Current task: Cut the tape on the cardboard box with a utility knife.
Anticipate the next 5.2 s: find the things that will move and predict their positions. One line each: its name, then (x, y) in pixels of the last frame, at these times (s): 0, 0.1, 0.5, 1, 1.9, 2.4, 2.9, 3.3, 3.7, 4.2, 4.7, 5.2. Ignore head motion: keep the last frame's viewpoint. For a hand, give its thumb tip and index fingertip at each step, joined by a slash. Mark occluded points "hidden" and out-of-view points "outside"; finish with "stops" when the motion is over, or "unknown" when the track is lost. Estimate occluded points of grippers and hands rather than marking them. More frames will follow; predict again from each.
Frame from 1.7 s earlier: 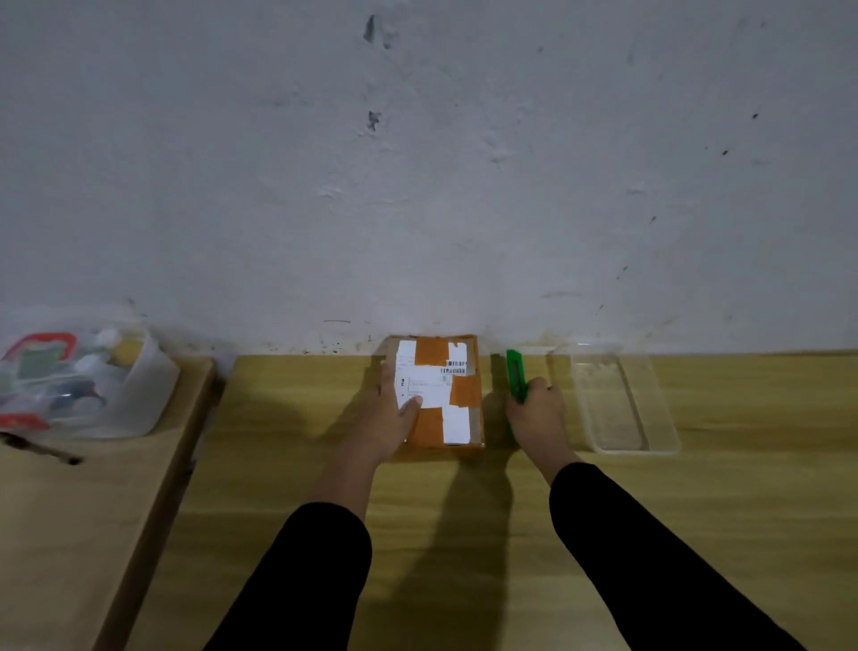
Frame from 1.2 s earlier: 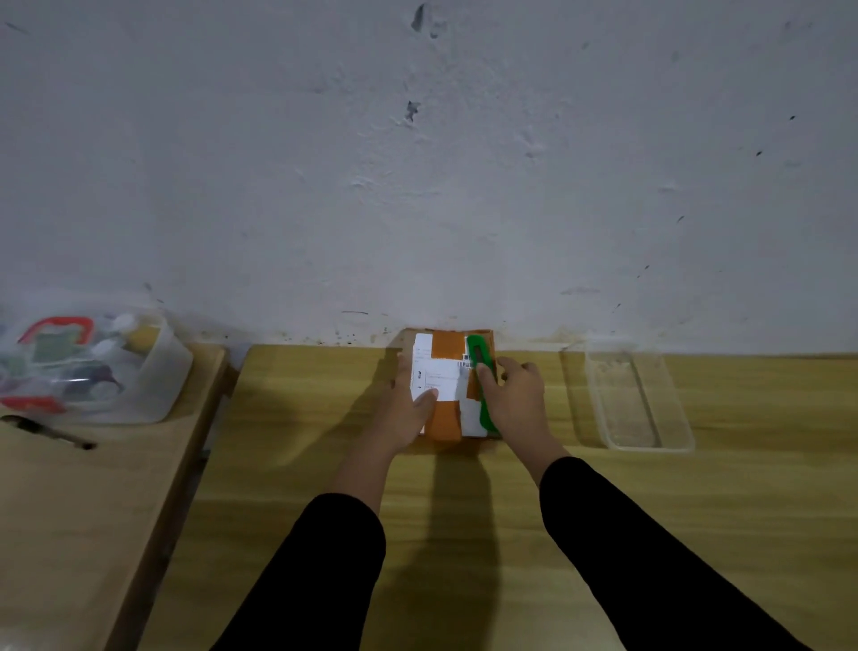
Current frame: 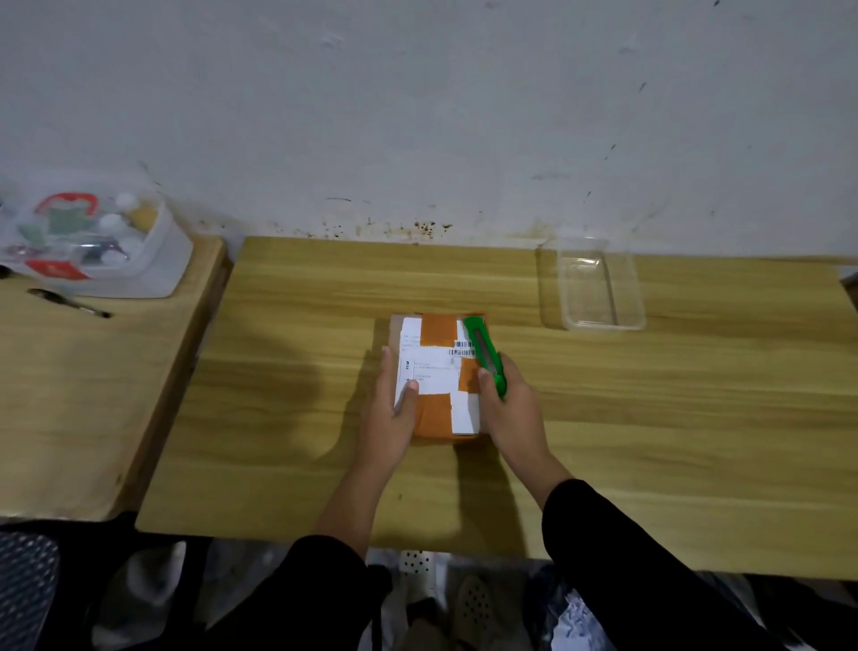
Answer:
cardboard box with orange tape: (438, 376) (439, 374) (435, 356) (426, 350) (415, 345) (413, 347) (416, 345) (419, 341) (438, 354) (454, 368) stops
green utility knife: (485, 354) (486, 353) (509, 324) (493, 309) (485, 313) (480, 309) (496, 335) (522, 340) (534, 341) (526, 351) (524, 356) (526, 363)
left hand: (417, 377)/(387, 338) (418, 375)/(389, 336) (411, 346)/(397, 304) (400, 357)/(346, 335) (364, 333)/(335, 309) (362, 333)/(335, 309) (359, 336)/(333, 312) (367, 353)/(339, 337) (404, 371)/(374, 357) (444, 394)/(395, 353) stops
right hand: (483, 368)/(483, 350) (486, 367)/(487, 348) (509, 342)/(503, 325) (497, 330)/(506, 298) (494, 325)/(494, 295) (491, 319)/(488, 288) (514, 344)/(494, 337) (537, 351)/(526, 322) (546, 354)/(538, 323) (540, 365)/(521, 338) (538, 371)/(520, 338) (540, 377)/(526, 344)

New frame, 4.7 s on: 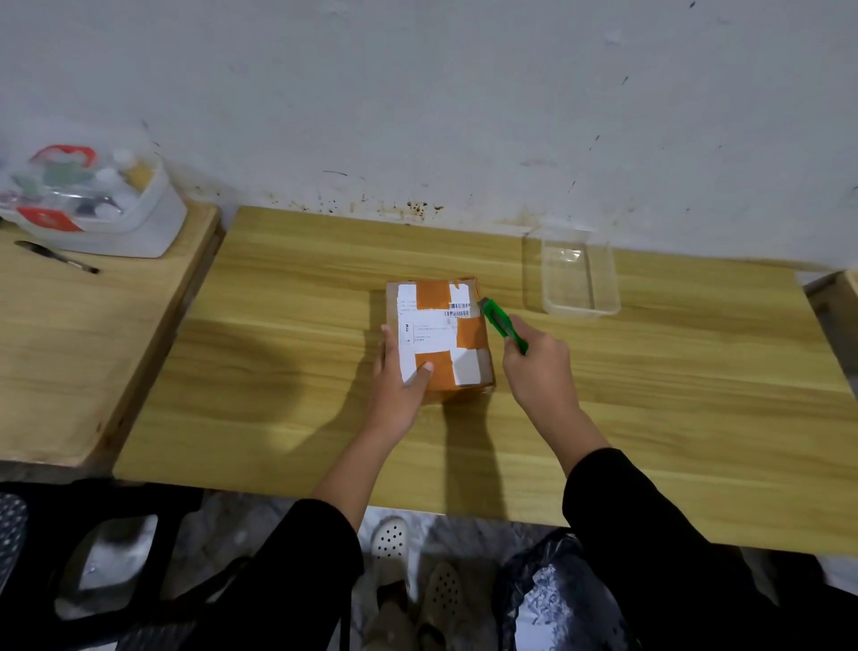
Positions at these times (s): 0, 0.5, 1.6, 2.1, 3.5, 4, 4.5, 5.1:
cardboard box with orange tape: (438, 336) (438, 333) (436, 331) (436, 332) (451, 346) (450, 346) (453, 348) (429, 317)
green utility knife: (503, 325) (505, 332) (497, 336) (509, 374) (537, 348) (529, 346) (567, 381) (527, 360)
left hand: (428, 358)/(383, 320) (427, 357)/(381, 321) (428, 357)/(382, 322) (429, 356)/(382, 321) (440, 358)/(389, 322) (438, 354)/(384, 322) (437, 356)/(385, 321) (411, 315)/(373, 272)
right hand: (515, 339)/(501, 308) (516, 344)/(505, 314) (519, 348)/(505, 340) (535, 386)/(518, 370) (547, 361)/(536, 332) (548, 357)/(533, 342) (576, 394)/(576, 365) (527, 370)/(537, 343)

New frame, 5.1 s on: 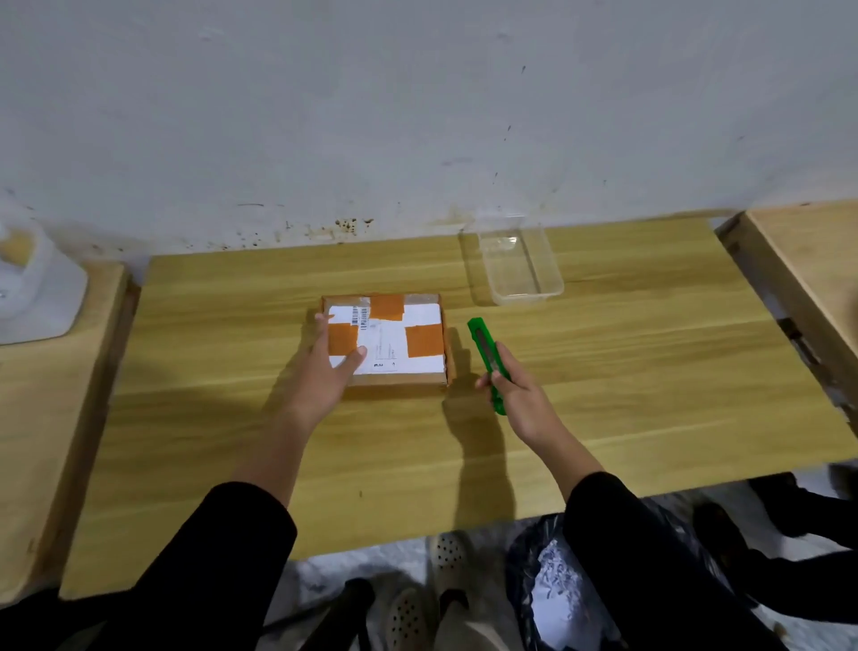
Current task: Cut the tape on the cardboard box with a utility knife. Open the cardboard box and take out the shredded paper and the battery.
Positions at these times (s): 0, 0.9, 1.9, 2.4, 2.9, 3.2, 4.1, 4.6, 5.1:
cardboard box with orange tape: (383, 338) (364, 300) (386, 320) (396, 347) (394, 383) (364, 366) (373, 388) stops
green utility knife: (489, 362) (429, 254) (436, 267) stops
clump of white shredded paper: hidden hidden hidden hidden (382, 389) (382, 389) (382, 389) (370, 423) (372, 420)
left hand: (364, 341)/(315, 304) (330, 293)/(305, 273) (366, 356)/(336, 335) (413, 407)/(389, 368) (334, 377)/(344, 383) (290, 340)/(296, 314) (322, 350)/(289, 308) (366, 460)/(349, 366) (362, 454)/(358, 372)
right hand: (492, 369)/(496, 339) (439, 266)/(444, 261) (439, 326)/(439, 313) (439, 351)/(438, 355) (444, 311)/(455, 285) (390, 297)/(391, 271) (426, 330)/(431, 307) (395, 458)/(370, 372) (384, 442)/(368, 372)

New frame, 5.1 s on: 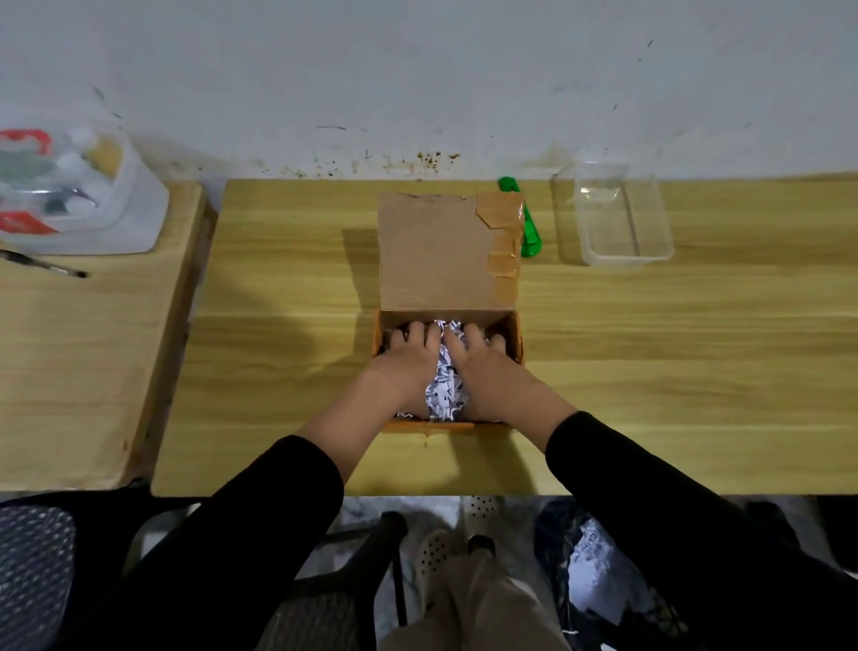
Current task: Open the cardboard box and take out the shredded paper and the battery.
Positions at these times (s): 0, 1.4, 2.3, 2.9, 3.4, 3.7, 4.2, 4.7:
clump of white shredded paper: (446, 373) (442, 362) (478, 300) (687, 374) (658, 358) (663, 367) (667, 362) (681, 364)
left hand: (429, 406)/(431, 322) (421, 372)/(435, 309) (483, 325)/(491, 251) (688, 389)/(690, 313) (631, 370)/(640, 305) (681, 378)/(697, 321) (636, 374)/(655, 314) (628, 367)/(662, 317)
right hand: (453, 397)/(443, 323) (450, 383)/(444, 322) (494, 325)/(481, 247) (701, 397)/(692, 336) (682, 391)/(701, 320) (694, 377)/(699, 334) (697, 377)/(693, 349) (729, 393)/(716, 361)

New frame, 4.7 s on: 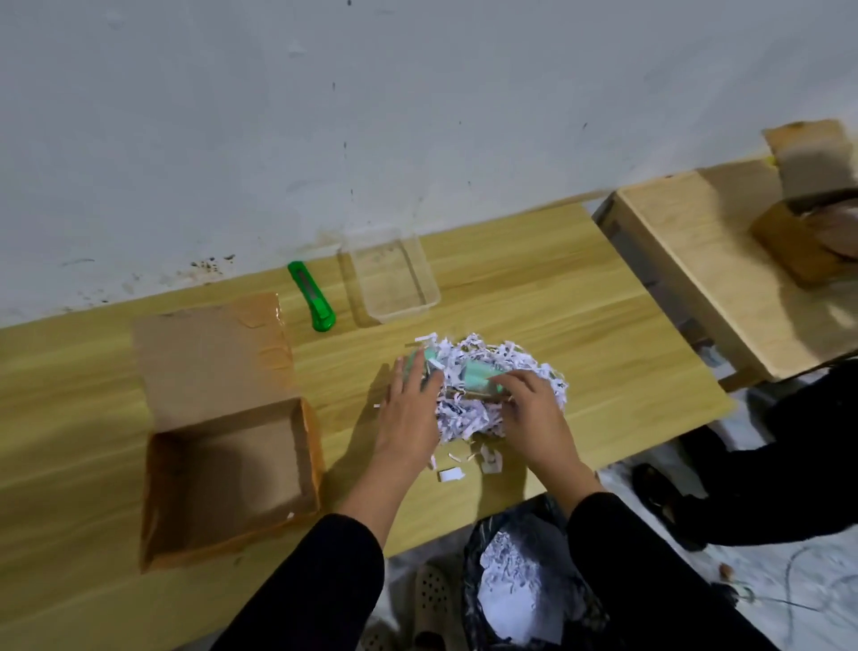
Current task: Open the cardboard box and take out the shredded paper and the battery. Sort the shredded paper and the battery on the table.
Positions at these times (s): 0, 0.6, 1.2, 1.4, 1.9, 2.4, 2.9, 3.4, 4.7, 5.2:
cardboard box with orange tape: (225, 438) (225, 438) (225, 438) (225, 438) (237, 436) (248, 436) (240, 432) (247, 429) (224, 438) (224, 438)
left hand: (421, 411)/(437, 357) (452, 407)/(435, 360) (443, 400)/(440, 370) (449, 413)/(435, 375) (168, 423)/(163, 405) (160, 488)/(145, 452) (167, 486)/(145, 454) (172, 478)/(155, 450) (323, 393)/(322, 362) (438, 409)/(423, 367)
right hand: (507, 407)/(492, 381) (488, 398)/(480, 377) (486, 386)/(475, 372) (463, 385)/(455, 369) (314, 439)/(300, 430) (297, 489)/(283, 496) (289, 481)/(271, 495) (290, 474)/(292, 469) (440, 379)/(430, 372) (483, 367)/(472, 347)

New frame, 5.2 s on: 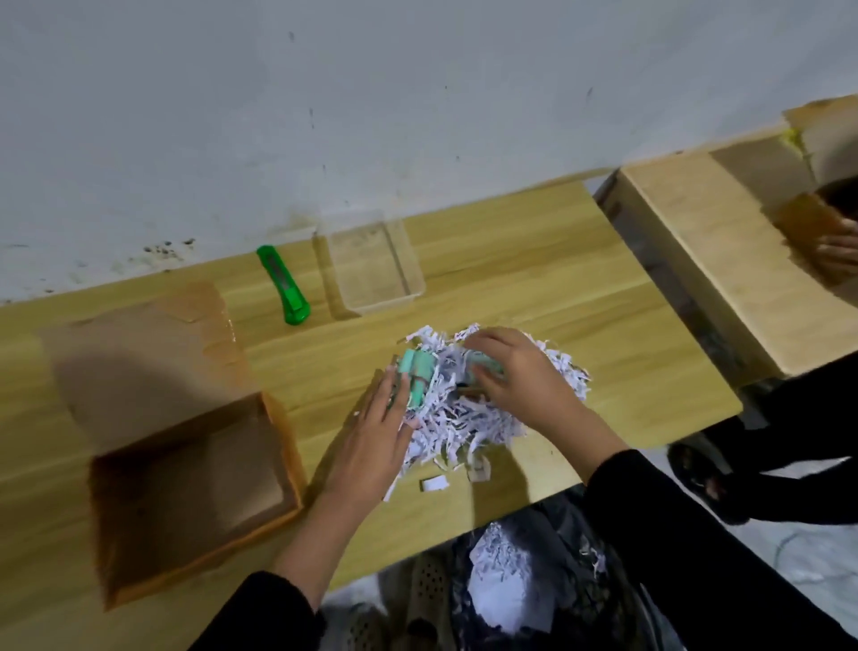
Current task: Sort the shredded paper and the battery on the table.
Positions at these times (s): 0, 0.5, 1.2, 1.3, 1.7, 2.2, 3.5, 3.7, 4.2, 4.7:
mint green battery bundle: (416, 372) (411, 380) (483, 312) (477, 315) (445, 347) (499, 278) stops
mint green batteries on cardboard backing: (483, 368) (483, 368) (483, 368) (483, 368) (483, 368) (483, 368) (537, 317) (504, 338) (448, 380) (459, 368)
left hand: (420, 414)/(404, 367) (398, 415)/(375, 374) (395, 403)/(379, 366) (394, 399)/(381, 363) (427, 380)/(425, 363) (419, 385)/(409, 354) (406, 389)/(400, 354) (406, 389)/(401, 355) (427, 384)/(433, 348) (391, 370)/(395, 349)
right hand: (470, 367)/(458, 344) (422, 383)/(404, 358) (473, 317)/(479, 295) (469, 320)/(476, 293) (438, 361)/(441, 331) (494, 282)/(503, 262) (519, 336)/(537, 293) (486, 372)/(501, 317) (447, 410)/(442, 354) (452, 398)/(458, 336)

